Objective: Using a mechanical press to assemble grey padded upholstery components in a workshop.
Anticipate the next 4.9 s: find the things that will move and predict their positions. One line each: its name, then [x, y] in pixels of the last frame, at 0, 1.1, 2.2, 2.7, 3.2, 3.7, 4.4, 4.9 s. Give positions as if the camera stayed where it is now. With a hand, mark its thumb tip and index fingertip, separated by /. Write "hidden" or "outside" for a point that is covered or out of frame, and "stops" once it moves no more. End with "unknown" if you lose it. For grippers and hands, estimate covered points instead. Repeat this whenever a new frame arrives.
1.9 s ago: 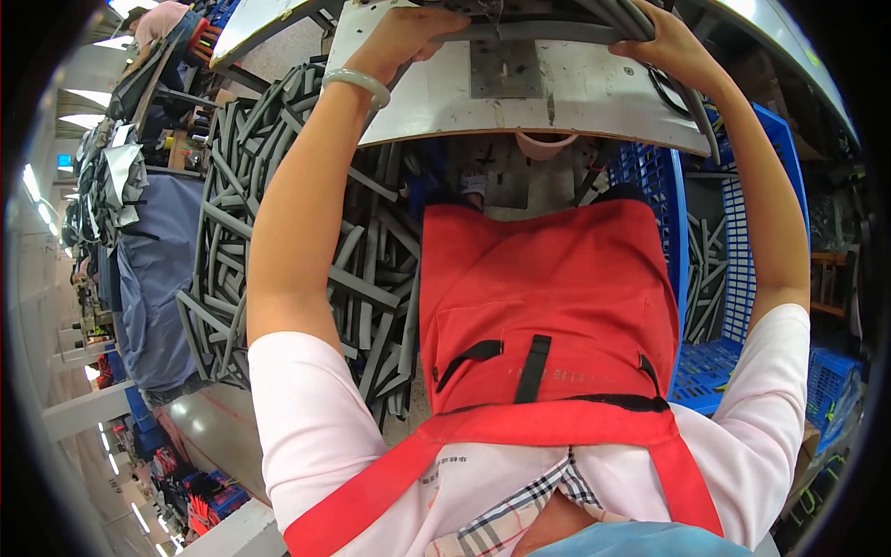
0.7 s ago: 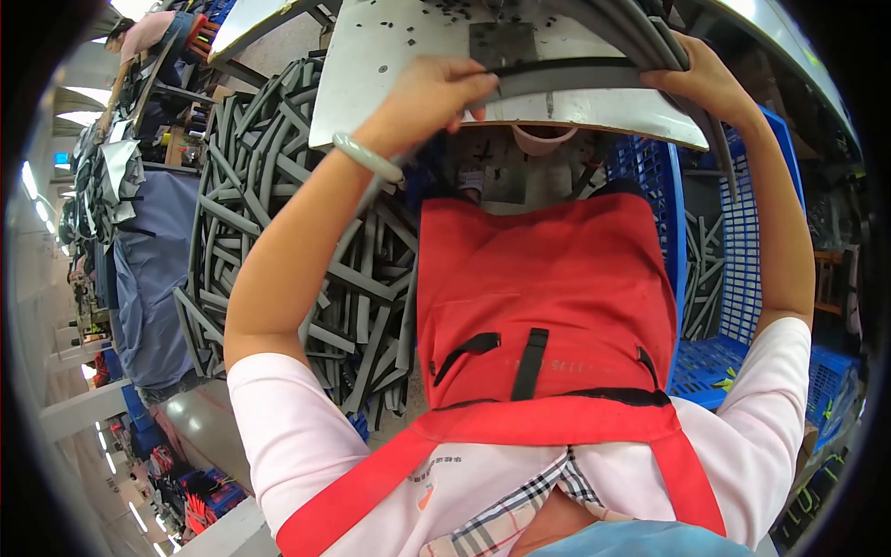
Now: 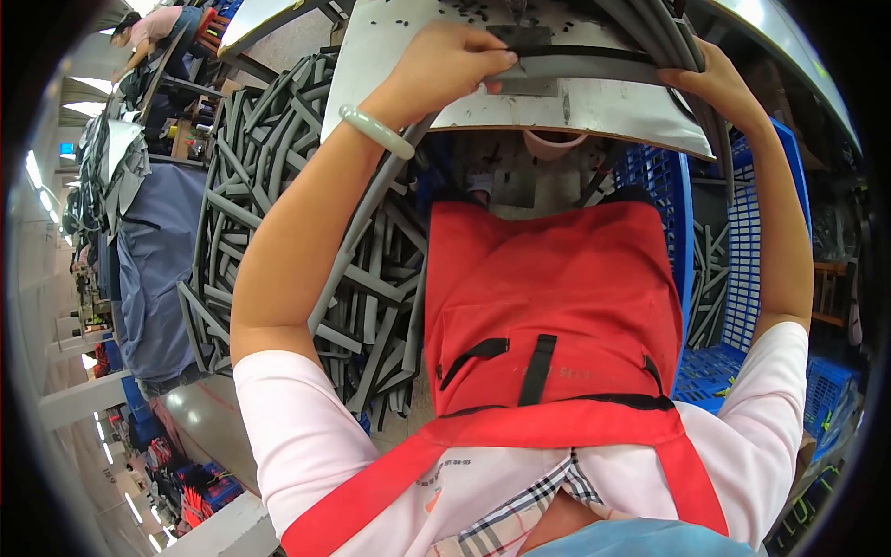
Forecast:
bundle of grey padded strips: [671, 45] [717, 70] hidden hidden hidden hidden hidden hidden
long chain of grey padded strips: [522, 65] [375, 117] [428, 377] [343, 449] [351, 326] [413, 327] [526, 292] [482, 272]
left hand: [513, 56]/[506, 63] [428, 9]/[431, 12] [308, 381]/[306, 388] [186, 474]/[183, 463] unknown
right hand: [661, 74]/[667, 59] [719, 100]/[721, 81] [692, 391]/[682, 347] [476, 384]/[479, 365] [532, 271]/[525, 259] [638, 207]/[624, 200] [679, 186]/[673, 178] [623, 202]/[614, 186]

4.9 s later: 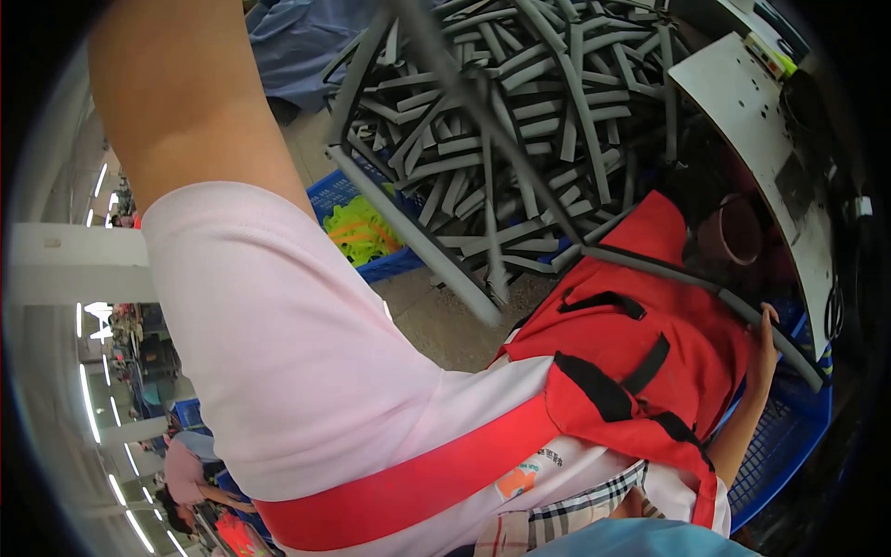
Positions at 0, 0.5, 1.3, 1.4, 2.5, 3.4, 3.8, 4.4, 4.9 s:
long chain of grey padded strips: [640, 262] [671, 267] [728, 296] [729, 293] [812, 188] [779, 233] [764, 234] [797, 223] [810, 194]
right hand: [759, 322]/[762, 308] [774, 339]/[771, 323] [745, 337]/[757, 308] [747, 339]/[758, 313] [816, 213]/[827, 194] [733, 215]/[733, 190] [781, 276]/[794, 262] [806, 263]/[816, 248] [821, 228]/[833, 211]

